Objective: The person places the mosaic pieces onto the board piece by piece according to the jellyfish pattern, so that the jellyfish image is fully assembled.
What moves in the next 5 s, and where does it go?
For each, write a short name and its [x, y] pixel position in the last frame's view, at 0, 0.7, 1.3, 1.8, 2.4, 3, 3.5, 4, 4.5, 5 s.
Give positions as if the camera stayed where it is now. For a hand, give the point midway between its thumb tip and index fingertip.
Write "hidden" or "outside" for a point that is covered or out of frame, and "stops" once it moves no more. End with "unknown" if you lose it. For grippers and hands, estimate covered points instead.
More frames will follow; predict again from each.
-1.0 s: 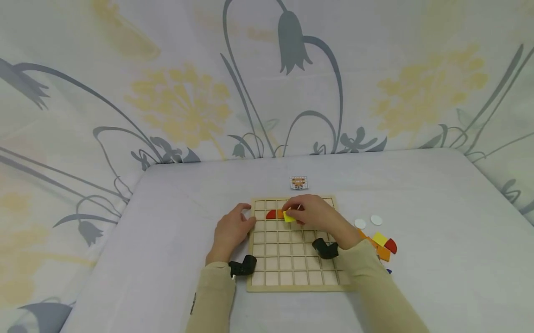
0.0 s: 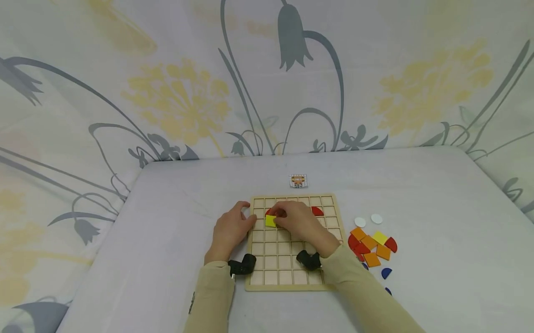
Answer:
white round eye piece: [360, 222] [360, 222] [360, 222] [360, 222] [360, 222] hidden hidden hidden [351, 212] [318, 208]
right hand: [274, 218] [273, 219] [301, 196] [335, 192] [359, 218] [358, 220] [354, 220] [360, 215] [349, 210] [318, 206]

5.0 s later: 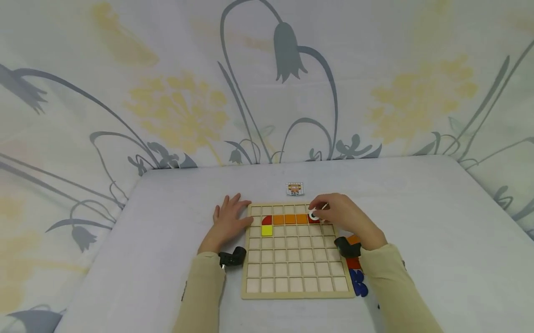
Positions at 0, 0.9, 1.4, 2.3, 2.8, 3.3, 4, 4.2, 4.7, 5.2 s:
white round eye piece: [314, 215] [279, 229] stops
white round eye piece: [374, 227] [374, 227] [374, 227] hidden hidden hidden [352, 213] [346, 210] [315, 216] [305, 225]
right hand: [314, 213] [281, 225] [281, 226] [335, 203] [367, 216] [360, 223] [353, 211] [345, 207] [317, 214] [308, 221]

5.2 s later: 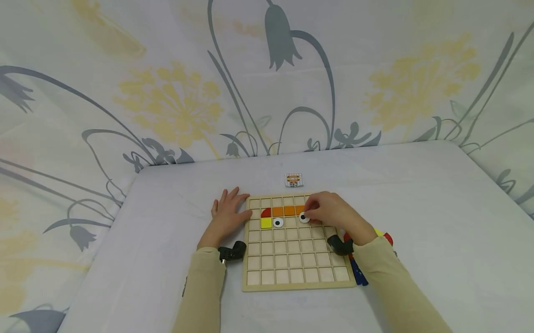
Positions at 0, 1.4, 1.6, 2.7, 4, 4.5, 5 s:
yellow square tile: [380, 232] [380, 232] [380, 232] [373, 231] [325, 213] [317, 216] [315, 220]
right hand: [307, 213] [311, 202] [324, 202] [371, 231] [325, 210] [320, 212] [319, 216]

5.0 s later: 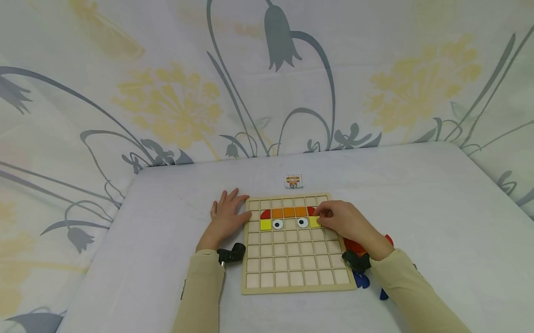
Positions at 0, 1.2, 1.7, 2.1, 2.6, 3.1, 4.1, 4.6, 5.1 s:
red quarter-circle tile: [348, 240] [348, 240] [348, 240] [348, 240] [347, 232] [346, 229] [286, 230] [274, 232] [269, 230]
right hand: [318, 217] [335, 208] [347, 219] [347, 235] [346, 230] [344, 226] [286, 225] [275, 226] [270, 229]

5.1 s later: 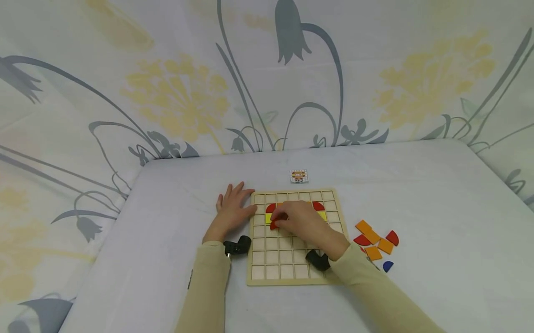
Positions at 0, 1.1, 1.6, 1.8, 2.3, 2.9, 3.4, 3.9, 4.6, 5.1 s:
orange square tile: [363, 227] [363, 227] [363, 227] [363, 227] [363, 227] [363, 227] [363, 227] [363, 226] [359, 222] [315, 215]
right hand: [275, 223] [268, 233] [270, 229] [270, 230] [271, 227] [319, 203] [357, 219] [361, 226] [356, 217] [317, 210]

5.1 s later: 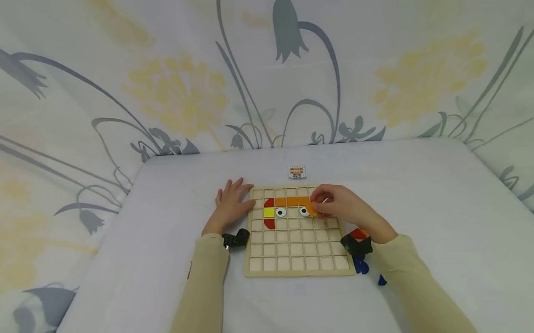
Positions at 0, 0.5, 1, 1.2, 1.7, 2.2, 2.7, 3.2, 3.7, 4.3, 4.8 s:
orange square tile: [311, 209] [290, 215] [282, 222] stops
orange square tile: [367, 231] [367, 231] [367, 231] [367, 231] [367, 231] [367, 231] [367, 231] [367, 231] [367, 231] [366, 223] [363, 221]
right hand: [313, 204] [292, 213] [288, 218] [287, 219] [286, 221] [295, 210] [327, 206] [352, 217] [363, 229] [362, 225] [360, 221]

